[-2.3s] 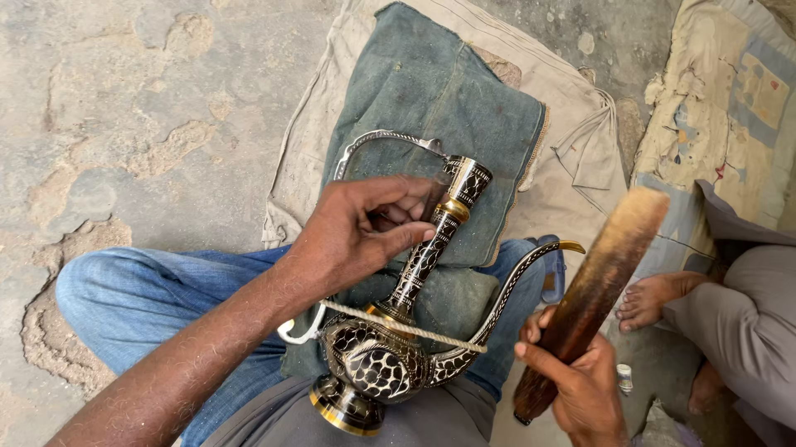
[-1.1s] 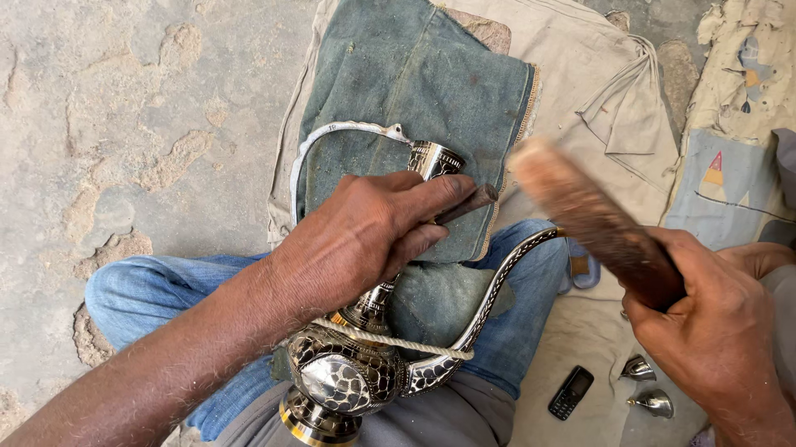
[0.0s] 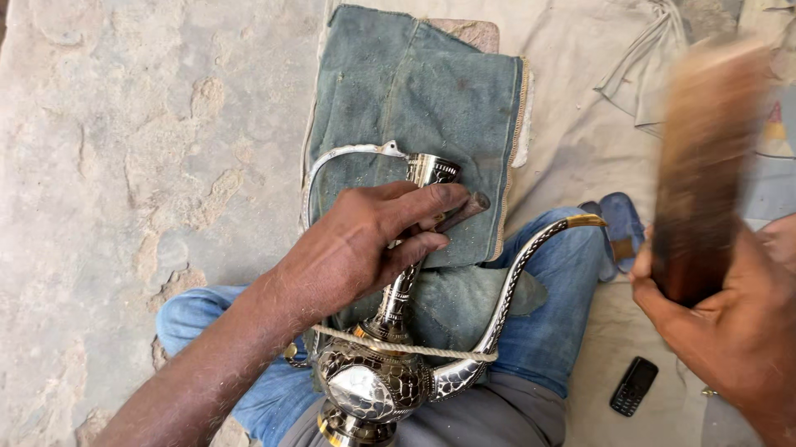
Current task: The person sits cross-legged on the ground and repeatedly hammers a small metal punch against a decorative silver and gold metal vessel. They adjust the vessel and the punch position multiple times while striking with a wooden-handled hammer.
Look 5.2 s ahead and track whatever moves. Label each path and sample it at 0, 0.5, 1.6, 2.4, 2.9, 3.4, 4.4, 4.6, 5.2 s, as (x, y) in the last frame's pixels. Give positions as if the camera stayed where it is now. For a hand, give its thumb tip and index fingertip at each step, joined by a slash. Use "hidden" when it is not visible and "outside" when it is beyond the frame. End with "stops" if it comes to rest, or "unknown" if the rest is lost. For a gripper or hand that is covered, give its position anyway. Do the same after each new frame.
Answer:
wooden mallet stick: (705, 176) (618, 209) (650, 188) (515, 184) (508, 179) (632, 184) (563, 221) (680, 252) (592, 266)
small metal punch: (460, 212) (454, 209) (443, 204) (435, 191) (431, 189) (428, 188) (405, 194) (441, 206) (493, 216)
left hand: (445, 243)/(460, 193) (437, 239)/(460, 189) (424, 233)/(449, 182) (416, 226)/(442, 170) (416, 223)/(439, 168) (410, 224)/(435, 166) (394, 220)/(421, 176) (425, 232)/(440, 201) (472, 242)/(496, 201)
right hand: (636, 272)/(652, 231) (619, 266)/(631, 231) (606, 254)/(618, 227) (563, 240)/(573, 197) (558, 217)/(565, 180) (622, 262)/(631, 243) (616, 241)/(642, 191) (606, 266)/(634, 236) (576, 318)/(602, 281)

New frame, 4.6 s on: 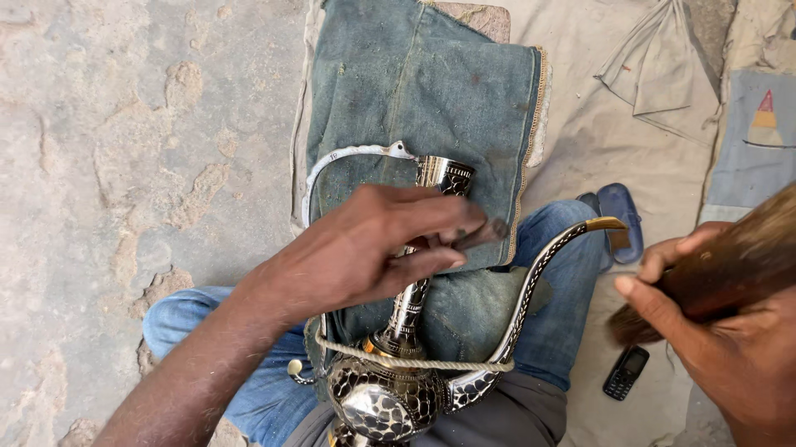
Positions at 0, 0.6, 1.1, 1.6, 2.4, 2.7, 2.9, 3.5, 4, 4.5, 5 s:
wooden mallet stick: (721, 273) (615, 276) (621, 267) (597, 280) (736, 286) (644, 273) (696, 266) (617, 287) (618, 284) (621, 288) (602, 300)
small metal punch: (479, 236) (531, 242) (537, 241) (536, 237) (534, 233) (553, 234) (549, 238) (540, 241) (546, 244) (540, 247) (544, 253)
left hand: (462, 264)/(478, 230) (509, 269)/(534, 225) (517, 270)/(540, 229) (522, 267)/(542, 222) (518, 266)/(538, 220) (537, 261)/(562, 216) (543, 262)/(564, 217) (519, 267)/(546, 222) (521, 269)/(556, 225) (518, 268)/(549, 229) (527, 269)/(555, 233)
right hand: (640, 284)/(671, 254) (600, 330)/(625, 291) (601, 331)/(629, 306) (606, 327)/(624, 301) (661, 274)/(673, 277) (612, 323)/(631, 300) (639, 318)/(657, 282) (595, 351)/(615, 307) (585, 354)/(611, 329) (591, 363)/(616, 332) (595, 369)/(613, 329)

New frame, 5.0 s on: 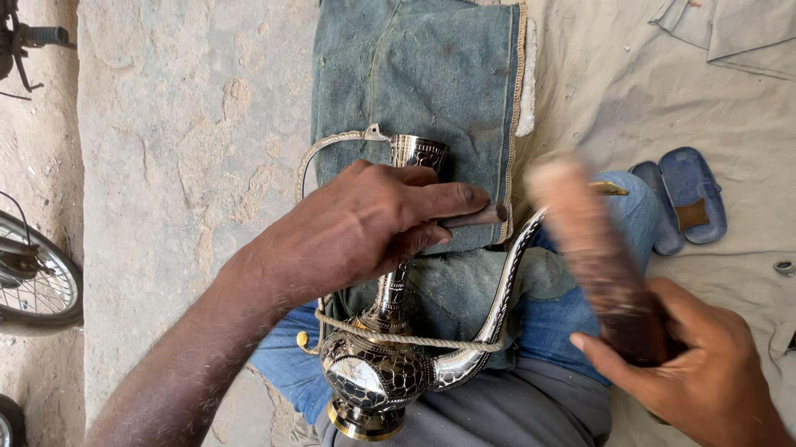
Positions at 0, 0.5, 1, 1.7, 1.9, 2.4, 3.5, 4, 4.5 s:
wooden mallet stick: (603, 273) (755, 300) (606, 236) (601, 229) (660, 210) (748, 191) (678, 198) (792, 203) (662, 184)
small metal punch: (474, 217) (436, 189) (479, 200) (481, 202) (483, 205) (479, 203) (478, 206) (481, 210) (412, 186)
left hand: (455, 235)/(486, 196) (437, 231)/(430, 193) (466, 235)/(474, 187) (467, 234)/(478, 188) (469, 239)/(477, 194) (468, 239)/(476, 193) (464, 242)/(475, 195) (464, 247)/(479, 197) (424, 230)/(407, 174)
right hand: (593, 350)/(615, 306) (669, 333)/(689, 301) (671, 295)/(694, 238) (660, 294)/(693, 233) (665, 279)/(709, 228) (663, 279)/(695, 235) (661, 293)/(698, 234) (666, 297)/(711, 254) (685, 288)/(728, 224)

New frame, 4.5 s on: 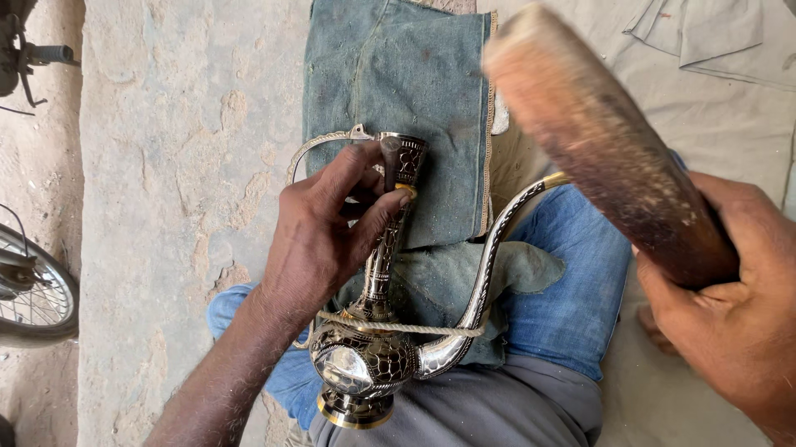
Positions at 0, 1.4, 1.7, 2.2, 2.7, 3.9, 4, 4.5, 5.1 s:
wooden mallet stick: (614, 155) (415, 80) (442, 120) (513, 135) (750, 11) (575, 64) outside (718, 82) (711, 104)
small metal punch: (391, 163) (395, 149) (395, 157) (383, 155) (351, 151) (350, 118) stops
left hand: (403, 204)/(386, 152) (395, 188)/(390, 131) (395, 190)/(391, 136) (385, 195)/(380, 138) (359, 188)/(351, 133) (352, 163)/(346, 102) (350, 162)/(345, 103) (352, 163)/(350, 104) (350, 160)/(346, 98)
right hand: (640, 249)/(672, 187) (530, 155)/(535, 87) (528, 170)/(515, 71) (584, 217)/(599, 139) (667, 164)/(670, 166) (660, 140)/(631, 97) (647, 133)/(631, 92) (651, 150)/(652, 104) (630, 146)/(646, 74)

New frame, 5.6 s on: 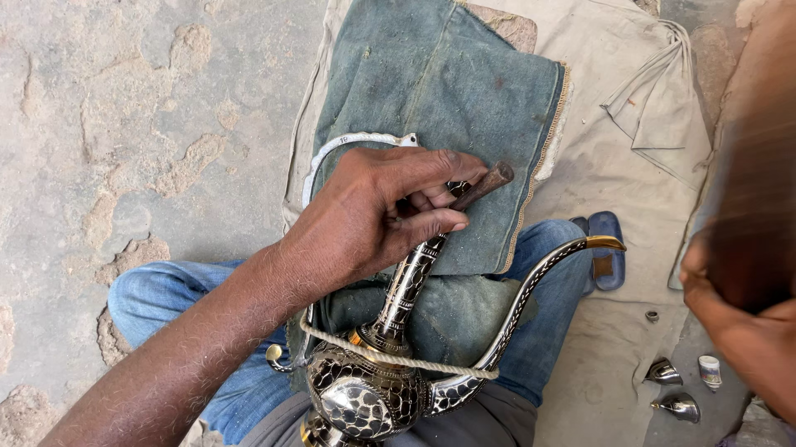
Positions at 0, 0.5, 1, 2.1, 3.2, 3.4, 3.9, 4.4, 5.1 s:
wooden mallet stick: (756, 180) (710, 193) (745, 289) (668, 199) (691, 194) (662, 218) (722, 189) (740, 360) (738, 326)
small metal punch: (481, 187) (431, 167) (458, 201) (466, 196) (466, 202) (468, 202) (463, 204) (469, 212) (405, 162)
left hand: (464, 226)/(484, 166) (440, 223)/(444, 161) (444, 246)/(462, 188) (450, 243)/(473, 179) (446, 247)/(467, 181) (446, 246)/(469, 181) (439, 244)/(468, 182) (449, 252)/(472, 188) (410, 209)/(404, 157)
right hand: (683, 267)/(702, 233) (652, 283)/(682, 257) (671, 301)/(717, 224) (673, 295)/(700, 245) (669, 295)/(683, 258) (665, 296)/(678, 251) (676, 300)/(690, 286) (710, 307)/(729, 284) (741, 291)/(773, 253)

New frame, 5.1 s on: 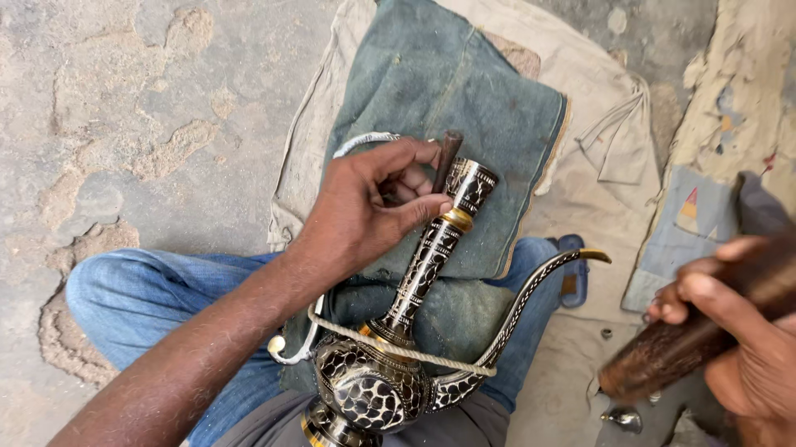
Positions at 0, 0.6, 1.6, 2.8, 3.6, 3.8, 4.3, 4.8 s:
wooden mallet stick: (703, 320) (582, 85) outside (706, 323) (595, 322) (594, 332) (605, 339) (635, 343)
small metal punch: (445, 161) (409, 147) (421, 153) (438, 267) (478, 298) (481, 300) (483, 300) (489, 285)
left hand: (445, 203)/(445, 157) (425, 190)/(418, 133) (430, 196)/(422, 144) (425, 308)/(445, 254) (455, 323)/(498, 277) (454, 321)/(502, 283) (454, 325)/(503, 285) (482, 316)/(523, 266)
right hand: (705, 292)/(730, 262) (649, 159)/(643, 89) (691, 123)/(680, 39) (638, 369)/(671, 312) (607, 379)/(625, 340) (603, 381)/(622, 344) (615, 386)/(642, 370) (572, 384)/(592, 363)

